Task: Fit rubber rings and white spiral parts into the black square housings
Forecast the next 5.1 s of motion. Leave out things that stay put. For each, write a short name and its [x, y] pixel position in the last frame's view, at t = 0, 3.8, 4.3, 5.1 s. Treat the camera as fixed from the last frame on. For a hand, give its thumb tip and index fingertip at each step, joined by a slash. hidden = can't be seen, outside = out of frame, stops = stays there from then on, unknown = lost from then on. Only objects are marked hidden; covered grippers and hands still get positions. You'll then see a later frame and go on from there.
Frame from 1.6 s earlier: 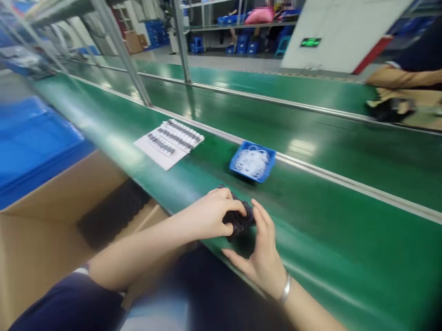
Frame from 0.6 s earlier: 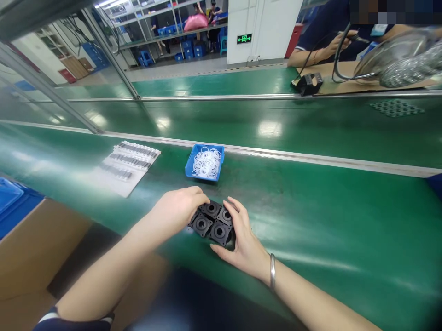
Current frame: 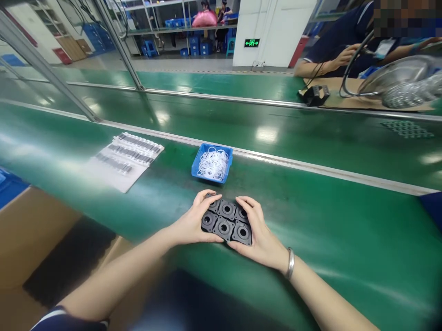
group of black square housings: [226, 222] hidden hidden [236, 216]
group of black square housings: hidden [110, 222] [80, 232] [174, 207]
left hand: [220, 243]/[221, 196] [112, 217]/[111, 218] [71, 228]/[75, 228] [167, 218]/[180, 205]

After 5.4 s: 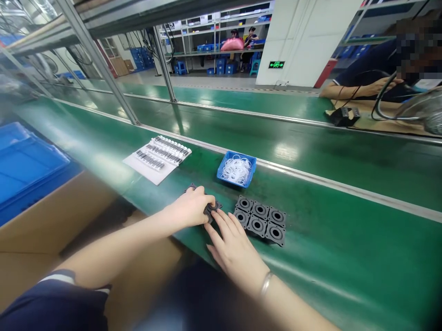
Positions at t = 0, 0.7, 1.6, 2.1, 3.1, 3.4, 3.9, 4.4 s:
group of black square housings: [260, 221] [260, 221] [260, 221] [260, 221] [260, 221] [260, 221] [259, 217] [265, 230]
group of black square housings: [206, 206] [196, 204] [196, 203] [186, 201] [183, 205] [194, 205] [199, 204] [222, 213]
left hand: [204, 217]/[213, 207] [183, 180]/[195, 176] [178, 217]/[189, 194] [168, 213]/[170, 202] [170, 216]/[174, 197] [172, 215]/[183, 188] [190, 228]/[202, 184] [228, 234]/[235, 198]
right hand: [211, 242]/[206, 223] [210, 232]/[206, 217] [208, 227]/[206, 216] [190, 212]/[189, 200] [181, 198]/[172, 188] [201, 177]/[198, 165] [256, 230]/[259, 198] [253, 238]/[250, 208]

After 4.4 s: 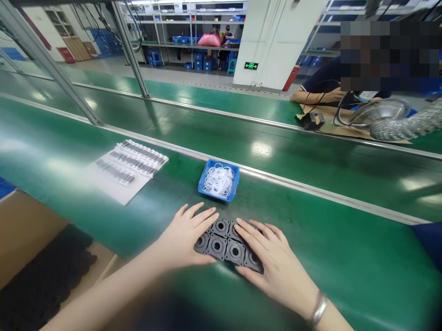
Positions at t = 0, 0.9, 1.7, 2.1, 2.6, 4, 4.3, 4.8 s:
bunch of white rubber rings: hidden [223, 178] [216, 172] [221, 173] [212, 173] [164, 221] [183, 250] [181, 246]
white rubber ring: hidden hidden hidden hidden hidden [193, 207] [199, 206] [201, 213]
left hand: [212, 261]/[218, 216] [220, 186]/[223, 188] [214, 174]/[217, 172] [223, 174]/[221, 170] [214, 176]/[216, 169] [161, 220]/[172, 219] [179, 248]/[190, 246] [176, 242]/[188, 238]
right hand: [240, 264]/[235, 228] [281, 238]/[280, 219] [273, 224]/[268, 211] [224, 178]/[217, 167] [222, 169]/[223, 172] [189, 204]/[195, 206] [200, 202]/[202, 205] [203, 209]/[203, 212]

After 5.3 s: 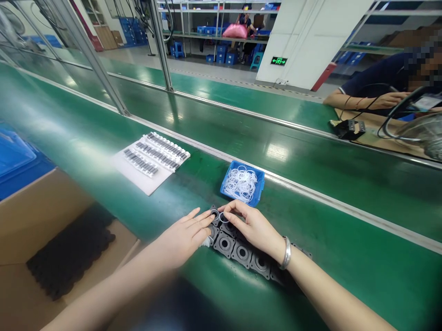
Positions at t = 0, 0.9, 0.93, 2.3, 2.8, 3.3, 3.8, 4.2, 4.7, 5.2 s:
bunch of white rubber rings: [206, 241] [204, 239] [206, 241] [225, 255] [231, 238] [222, 231] [245, 261] [245, 264] [251, 250] [245, 245]
white rubber ring: [225, 217] [231, 224] stops
left hand: [201, 236]/[211, 234] [198, 233]/[212, 234] [200, 235]/[214, 237] [220, 251]/[227, 247] [225, 234]/[238, 231] [226, 229]/[230, 224] [241, 255]/[249, 253] [241, 257]/[246, 255] [248, 244]/[260, 243] [246, 241]/[255, 237]
right hand: [226, 213]/[225, 216] [233, 220]/[233, 224] [233, 220]/[233, 224] [242, 237]/[232, 223] [250, 242]/[248, 239] [258, 231]/[258, 239] [261, 235]/[250, 226] [268, 250]/[254, 236] [270, 255]/[269, 257] [280, 243]/[281, 250]

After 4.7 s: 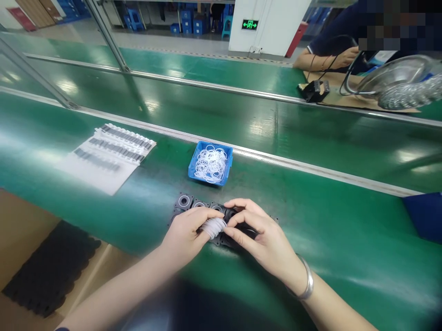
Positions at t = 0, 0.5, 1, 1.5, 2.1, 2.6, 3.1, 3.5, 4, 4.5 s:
bunch of white rubber rings: [214, 227] [209, 224] [229, 245] [230, 238] [236, 233] [252, 249] [252, 238] [253, 235] [271, 252] [266, 250]
left hand: [211, 222]/[223, 219] [210, 219]/[219, 214] [226, 238]/[235, 235] [226, 231]/[238, 230] [235, 226]/[246, 223] [247, 241]/[254, 241] [248, 230]/[263, 230] [252, 228]/[263, 226] [268, 247]/[273, 245] [261, 240]/[276, 242]
right hand: [230, 228]/[230, 230] [244, 214]/[245, 220] [246, 214]/[238, 207] [263, 230]/[253, 216] [267, 219]/[267, 226] [273, 225]/[257, 216] [283, 236]/[279, 225] [292, 227]/[289, 232] [282, 219]/[280, 218] [309, 212]/[301, 212]

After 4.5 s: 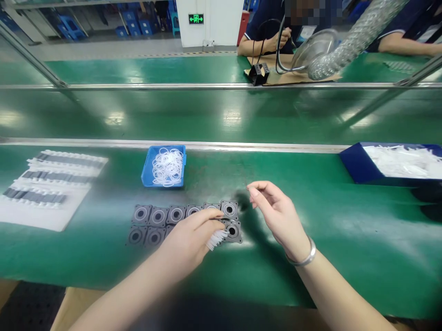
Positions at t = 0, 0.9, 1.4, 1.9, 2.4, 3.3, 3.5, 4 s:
bunch of white rubber rings: [217, 239] [107, 276] [112, 273] [117, 269] [121, 272] [134, 275] [131, 271] [156, 277]
white rubber ring: hidden hidden hidden hidden [147, 253] [150, 236] stops
white rubber ring: hidden hidden hidden hidden hidden hidden [141, 260] [168, 239]
left hand: [211, 231]/[226, 228] [104, 267]/[117, 258] [122, 266]/[131, 260] [117, 261]/[126, 253] [122, 263]/[131, 256] [132, 267]/[145, 256] [131, 265]/[143, 253] [154, 271]/[164, 263]
right hand: [250, 191]/[247, 192] [131, 234]/[134, 236] [147, 232]/[131, 231] [136, 255]/[136, 258] [143, 249]/[148, 253] [159, 239]/[148, 229] [152, 258]/[152, 258] [172, 232]/[173, 234]

